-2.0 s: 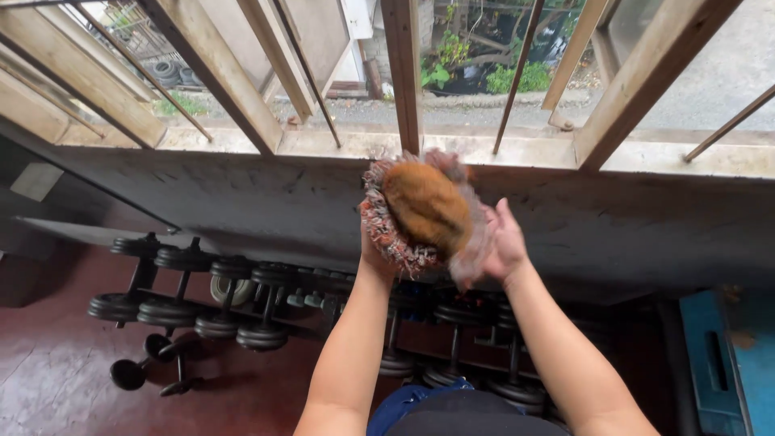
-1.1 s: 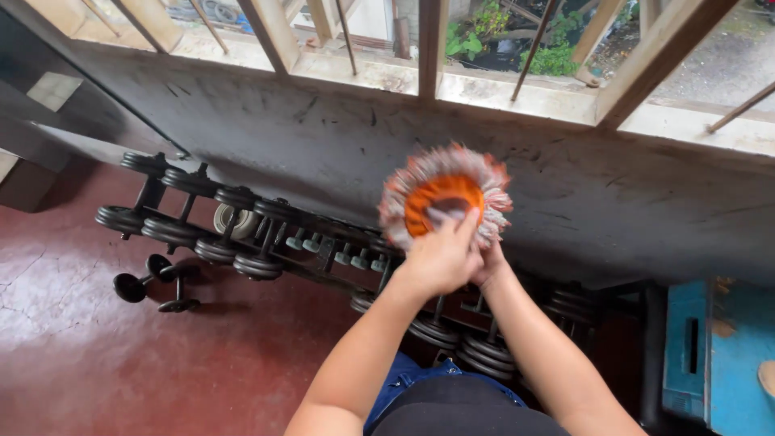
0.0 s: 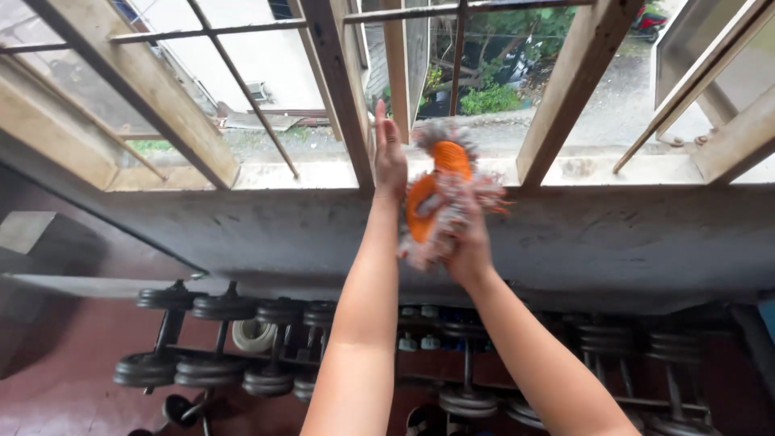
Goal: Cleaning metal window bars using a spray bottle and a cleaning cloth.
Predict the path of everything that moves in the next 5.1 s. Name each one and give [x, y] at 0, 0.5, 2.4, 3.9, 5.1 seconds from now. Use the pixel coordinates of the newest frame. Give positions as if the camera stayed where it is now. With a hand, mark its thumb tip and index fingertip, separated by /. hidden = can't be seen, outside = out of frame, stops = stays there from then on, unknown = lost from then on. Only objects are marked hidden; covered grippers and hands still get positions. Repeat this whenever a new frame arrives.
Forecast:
orange and grey fringed cleaning cloth: [446, 197] [399, 108] [415, 40] [398, 20] [346, 144]
left hand: [387, 118]/[380, 100] [335, 102]/[347, 78] [325, 103]/[339, 85] [319, 99]/[332, 82] [242, 162]/[242, 144]
right hand: [467, 199]/[451, 201] [376, 116]/[372, 113] [411, 32]/[422, 27] [382, 30]/[387, 25] [337, 146]/[338, 141]

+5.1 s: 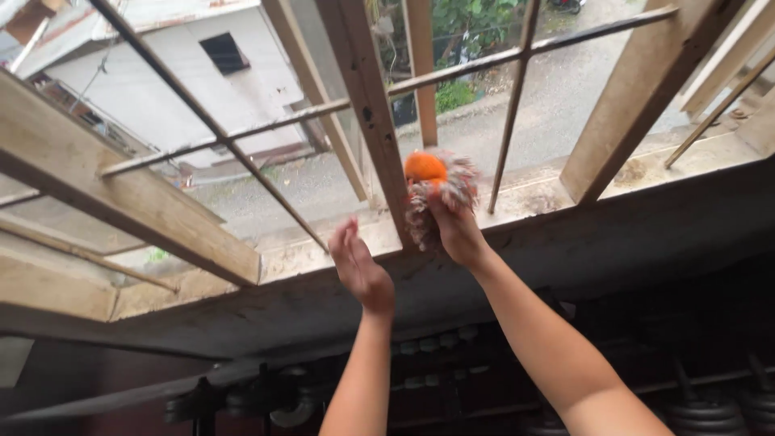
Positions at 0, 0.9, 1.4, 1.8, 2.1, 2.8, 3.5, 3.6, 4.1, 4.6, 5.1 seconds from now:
orange and grey fringed cleaning cloth: [437, 190] [379, 142] [395, 162] [383, 172] [428, 163] [416, 276] [382, 174] [384, 170] [378, 170] [375, 179] [366, 231]
left hand: [354, 239]/[346, 221] [323, 135]/[340, 133] [320, 126]/[346, 124] [325, 143]/[343, 140] [342, 189]/[354, 181] [365, 293]/[393, 267] [372, 169]/[391, 166] [386, 163]/[409, 161] [373, 170]/[394, 167] [378, 174]/[388, 182] [401, 240]/[392, 245]
right hand: [430, 195]/[424, 189] [361, 128]/[347, 131] [371, 157]/[391, 158] [388, 157]/[385, 161] [454, 171]/[435, 154] [444, 251]/[446, 266] [453, 158]/[457, 142] [454, 158]/[457, 141] [438, 161]/[445, 141] [449, 168]/[447, 144] [449, 177]/[437, 148]

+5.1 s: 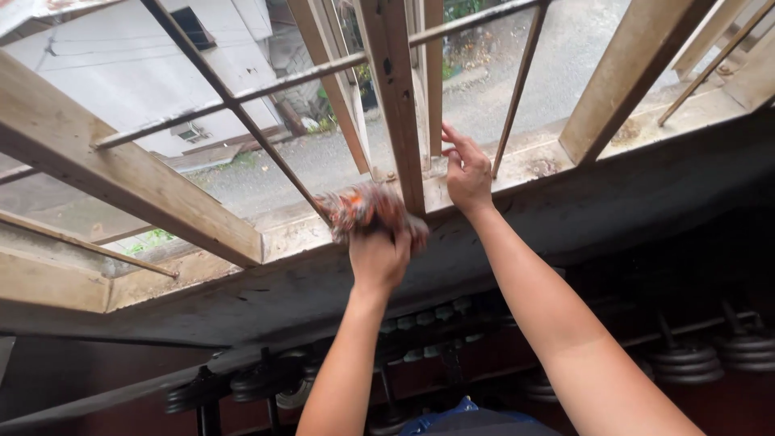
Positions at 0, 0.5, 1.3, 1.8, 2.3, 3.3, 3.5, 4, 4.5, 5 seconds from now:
orange and grey fringed cleaning cloth: [369, 214] [401, 275] [467, 149] [461, 160] [459, 154] [386, 235] [383, 189] [402, 207] [420, 203] [617, 339]
left hand: [408, 223]/[397, 229] [337, 258]/[381, 241] [361, 187]/[382, 195] [378, 165]/[386, 177] [372, 168]/[382, 163] [356, 234]/[348, 221] [359, 189]/[356, 160] [384, 203]/[383, 212] [451, 235]/[440, 230] [634, 321]/[649, 293]
right hand: [455, 154]/[443, 124] [471, 164]/[465, 152] [431, 134]/[414, 139] [421, 117]/[400, 119] [404, 151]/[399, 138] [383, 302]/[365, 257] [402, 305]/[382, 281] [441, 267]/[429, 248] [564, 255]/[559, 223] [633, 327]/[634, 275]

